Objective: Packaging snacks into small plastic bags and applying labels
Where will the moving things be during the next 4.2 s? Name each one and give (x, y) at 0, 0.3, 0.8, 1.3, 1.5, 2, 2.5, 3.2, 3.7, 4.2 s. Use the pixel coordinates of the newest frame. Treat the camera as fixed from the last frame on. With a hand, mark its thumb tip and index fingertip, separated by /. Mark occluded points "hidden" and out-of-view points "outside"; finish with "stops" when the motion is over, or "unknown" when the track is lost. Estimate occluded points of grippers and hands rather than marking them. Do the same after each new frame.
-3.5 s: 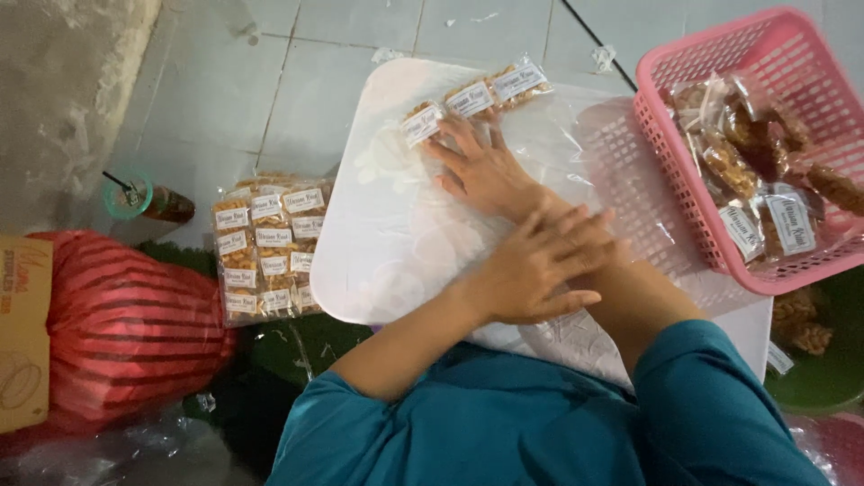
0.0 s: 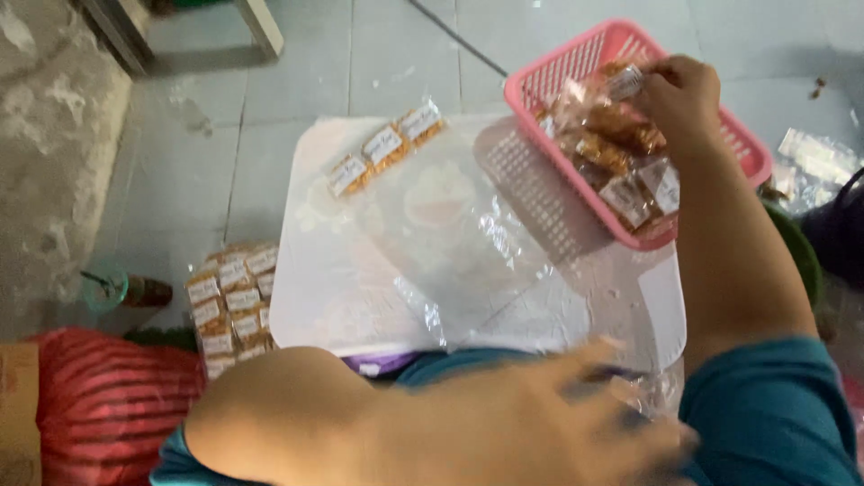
small labeled snack packet: (624, 84) (643, 76) (553, 131) (565, 133) (553, 156) (524, 149) (491, 155) (511, 168) (529, 139) (489, 149)
left hand: (577, 477)/(664, 459) (560, 273)/(598, 214) (534, 146)/(507, 99) (564, 166)/(510, 99) (551, 152)/(506, 95) (515, 150)/(467, 108) (467, 138)/(468, 97) (482, 142)/(479, 144) (504, 145)/(482, 126) (471, 143)/(467, 109)
right hand: (650, 85)/(640, 81) (688, 77)/(685, 70) (607, 129)/(605, 64) (572, 144)/(578, 104) (560, 157)/(579, 86) (535, 171)/(549, 132) (507, 170)/(513, 147) (520, 166)/(534, 108) (521, 144)/(552, 115) (503, 170)/(521, 124)

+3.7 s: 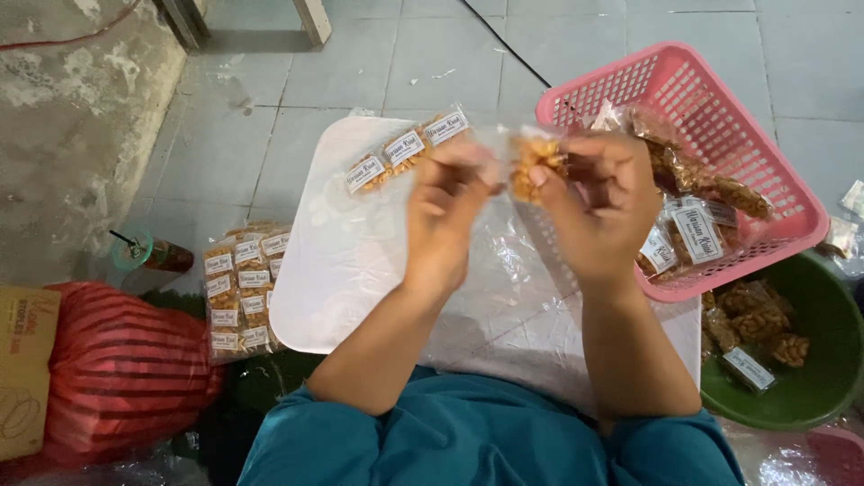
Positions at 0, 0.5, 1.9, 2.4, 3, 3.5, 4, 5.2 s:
small labeled snack packet: (535, 167) (493, 172) (510, 179) (519, 188) (510, 207) (501, 201) (505, 199) (510, 189)
left hand: (505, 173)/(486, 148) (471, 165)/(474, 127) (495, 180)/(493, 142) (515, 194)/(506, 165) (496, 197)/(511, 166) (500, 202)/(475, 151) (509, 196)/(476, 142) (499, 192)/(496, 164)
right hand: (527, 172)/(565, 144) (507, 195)/(532, 148) (521, 199)/(543, 144) (525, 198)/(544, 148) (559, 194)/(551, 162) (543, 183)/(544, 163) (547, 182)/(546, 137) (532, 196)/(563, 120)

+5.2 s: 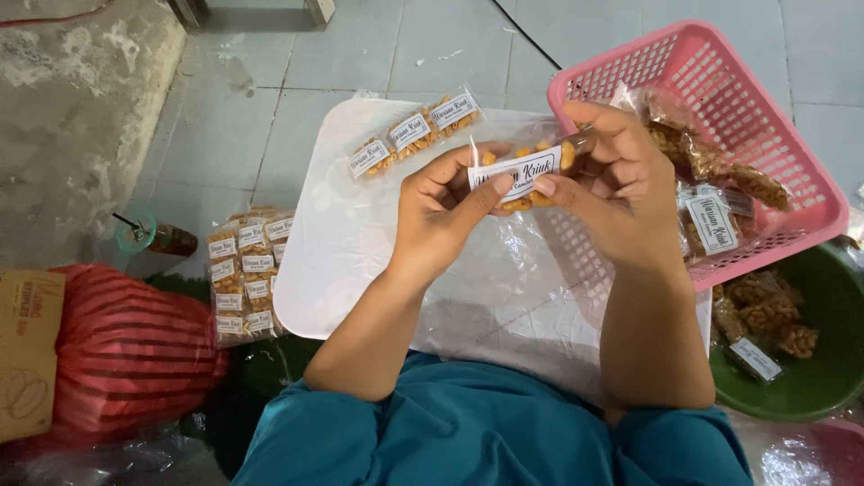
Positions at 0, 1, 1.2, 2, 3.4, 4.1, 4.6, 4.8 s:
small labeled snack packet: (518, 175) (655, 136) (661, 143) (515, 278) (464, 157) (467, 141) stops
left hand: (508, 178)/(504, 148) (522, 308)/(535, 256) (521, 295)/(537, 259) (519, 243)/(539, 220) (540, 262)/(558, 231) (497, 183)/(492, 154) (473, 161)/(469, 125) (481, 148)/(479, 119)
right hand: (542, 183)/(576, 103) (711, 151)/(781, 102) (718, 157)/(792, 98) (552, 283)/(558, 252) (461, 211)/(474, 167) (462, 162)/(491, 154) (459, 201)/(471, 159) (458, 200)/(469, 161)

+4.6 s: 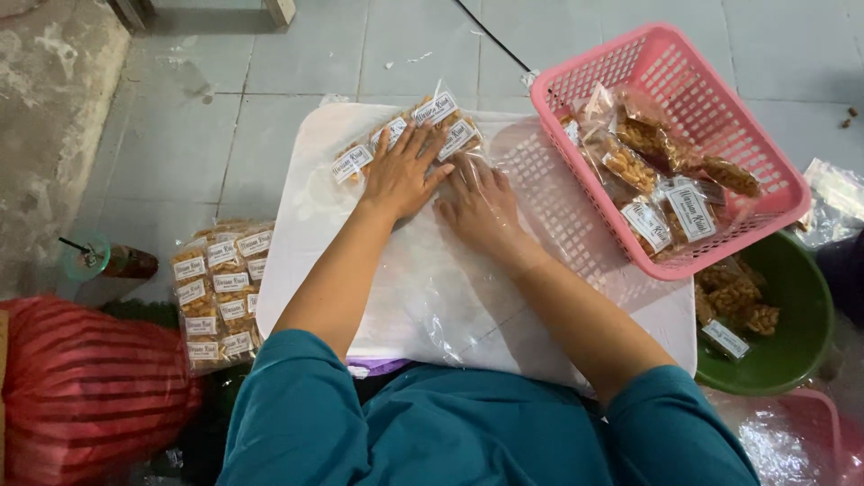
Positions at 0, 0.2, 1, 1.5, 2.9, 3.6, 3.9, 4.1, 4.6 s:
small labeled snack packet: hidden hidden hidden (644, 148) (640, 146) (665, 133) (554, 183) (565, 181) (575, 209)
left hand: (452, 167)/(445, 131) (459, 155)/(455, 125) (464, 172)/(460, 130) (500, 360)/(508, 354) (489, 373)/(489, 363) (547, 266)/(554, 228) (523, 172)/(517, 146) (536, 188)/(525, 156) (568, 202)/(556, 185)
right hand: (440, 207)/(449, 165) (439, 207)/(447, 167) (635, 202)/(638, 181) (662, 164)/(660, 145) (651, 168)/(683, 141) (693, 176)/(693, 184) (567, 239)/(568, 224) (568, 208)/(592, 143) (548, 239)/(563, 195)

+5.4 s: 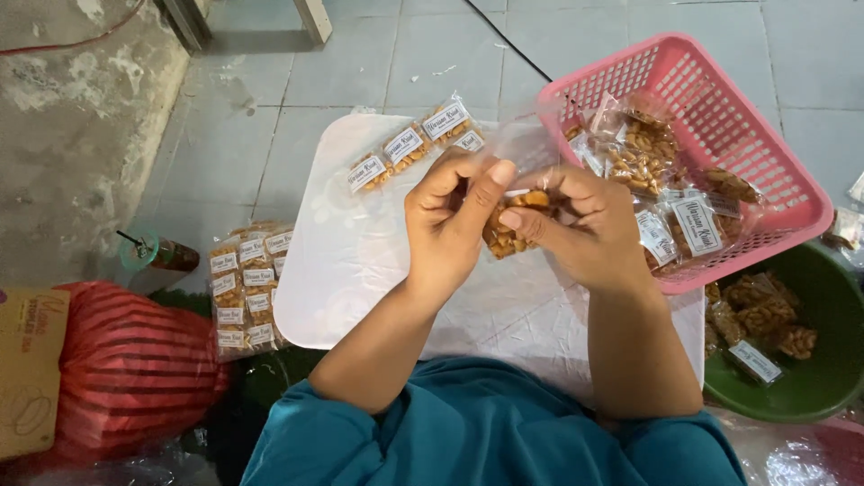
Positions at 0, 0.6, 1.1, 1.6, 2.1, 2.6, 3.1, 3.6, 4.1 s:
small labeled snack packet: (517, 216) (511, 216) (493, 203) (497, 201) (498, 198) (469, 179) (483, 201) (499, 197) (502, 195)
left hand: (508, 173)/(508, 179) (498, 168)/(501, 176) (467, 156)/(475, 169) (473, 158)/(480, 168) (473, 157)/(473, 149) (459, 161)/(474, 112) (467, 168)/(507, 144) (481, 190)/(495, 141) (512, 231)/(494, 188)
right hand: (510, 219)/(521, 196) (490, 231)/(502, 182) (495, 239)/(503, 188) (483, 242)/(493, 203) (485, 232)/(514, 203) (480, 220)/(498, 162) (488, 234)/(503, 182) (504, 212)/(517, 176) (517, 185)/(527, 165)

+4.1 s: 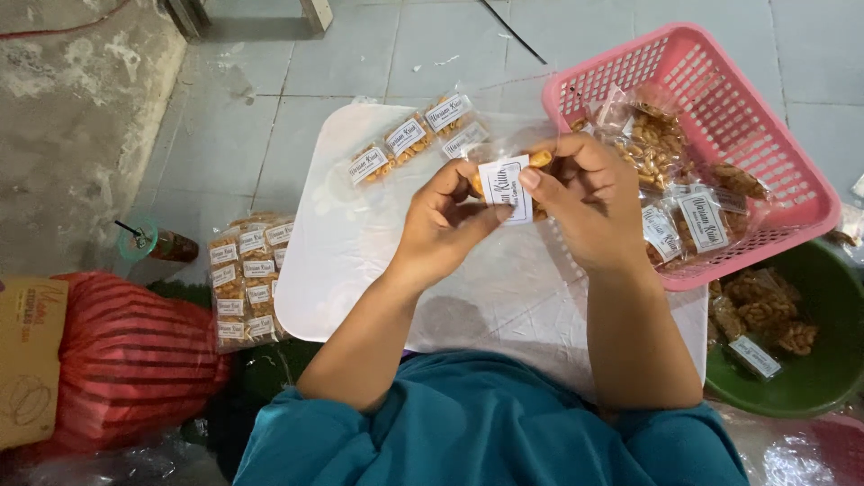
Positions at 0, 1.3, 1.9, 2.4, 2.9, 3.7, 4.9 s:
small labeled snack packet: (508, 186) (509, 204) (489, 199) (473, 193) (481, 182) (456, 201) (527, 295)
left hand: (518, 223)/(499, 179) (523, 222)/(507, 194) (486, 199)/(480, 189) (473, 188)/(464, 172) (476, 197)/(435, 164) (455, 193)/(444, 158) (490, 271)/(510, 256)
right hand: (524, 176)/(533, 156) (534, 175)/(547, 161) (532, 182)/(515, 163) (505, 208)/(498, 141) (494, 186)/(505, 126) (467, 207)/(458, 204) (537, 303)/(530, 300)

